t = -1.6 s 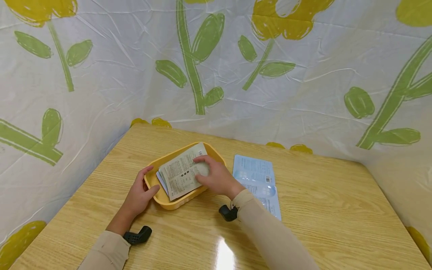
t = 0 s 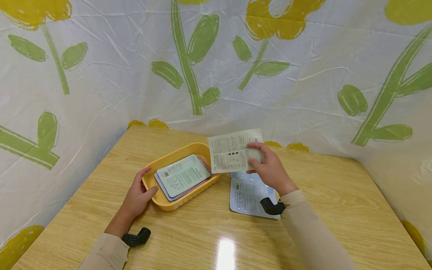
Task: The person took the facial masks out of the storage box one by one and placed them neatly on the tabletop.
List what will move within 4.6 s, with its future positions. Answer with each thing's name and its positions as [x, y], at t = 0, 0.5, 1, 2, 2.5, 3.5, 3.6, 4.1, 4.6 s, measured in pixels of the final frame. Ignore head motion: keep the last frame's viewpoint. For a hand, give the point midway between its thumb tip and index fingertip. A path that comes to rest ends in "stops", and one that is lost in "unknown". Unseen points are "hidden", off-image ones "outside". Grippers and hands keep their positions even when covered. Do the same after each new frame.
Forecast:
beige facial mask packet: [236, 151] [257, 151] [277, 153] [301, 165] [301, 169] [297, 172] stops
right hand: [255, 153] [278, 154] [300, 156] [324, 167] [324, 170] [321, 171] stops

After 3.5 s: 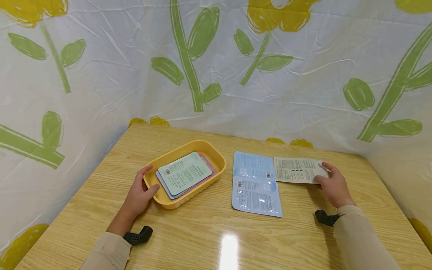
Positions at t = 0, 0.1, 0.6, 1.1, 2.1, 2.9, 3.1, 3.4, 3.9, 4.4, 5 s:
right hand: [326, 169] [326, 169] [325, 170] [324, 172] [325, 169] [287, 157] [272, 156] [249, 155] [217, 162] [206, 166] [210, 172]

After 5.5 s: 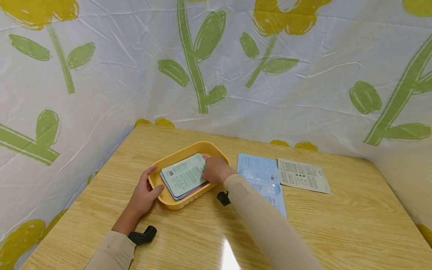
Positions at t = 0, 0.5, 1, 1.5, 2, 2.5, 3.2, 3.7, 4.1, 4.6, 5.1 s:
mint green facial mask packet: [187, 175] [182, 178] [181, 177] [181, 177] [182, 178] [185, 177] [188, 175] [191, 170] [198, 163] [211, 160] [246, 158]
right hand: [213, 173] [210, 172] [208, 172] [205, 168] [204, 167] [207, 162] [207, 168] [209, 163] [216, 159] [233, 157] [266, 157]

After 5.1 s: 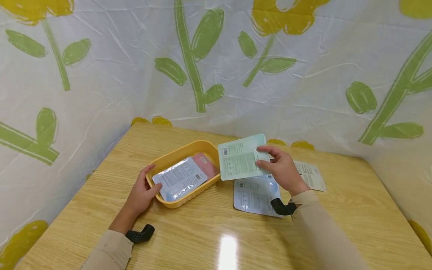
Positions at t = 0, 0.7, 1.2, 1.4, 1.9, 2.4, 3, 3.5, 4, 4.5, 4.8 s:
mint green facial mask packet: [244, 157] [298, 175] [315, 196] [312, 199] [307, 202] [305, 202] [304, 202] [302, 205] stops
right hand: [263, 156] [319, 172] [336, 193] [337, 196] [330, 201] [325, 203] [326, 203] [331, 201] [327, 196] [307, 187] [284, 178]

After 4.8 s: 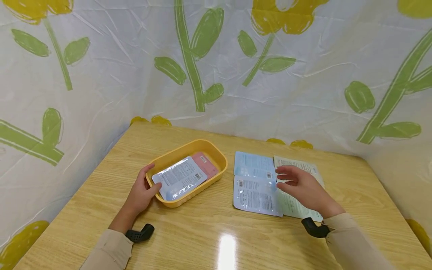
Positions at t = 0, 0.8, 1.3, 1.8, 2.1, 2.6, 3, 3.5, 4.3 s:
right hand: [283, 177] [220, 165] [209, 172] [207, 175] [206, 174] [202, 172] [199, 173] [195, 175] [193, 176]

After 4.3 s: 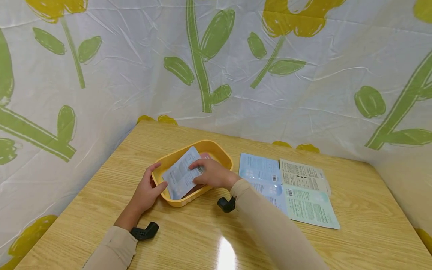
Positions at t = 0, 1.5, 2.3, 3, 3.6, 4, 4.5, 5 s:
pale blue facial mask packet: [185, 173] [233, 170] [263, 206] [267, 228] [265, 237] stops
right hand: [199, 176] [248, 180] [277, 215] [282, 237] [279, 248] [278, 252] [278, 254] [276, 256]

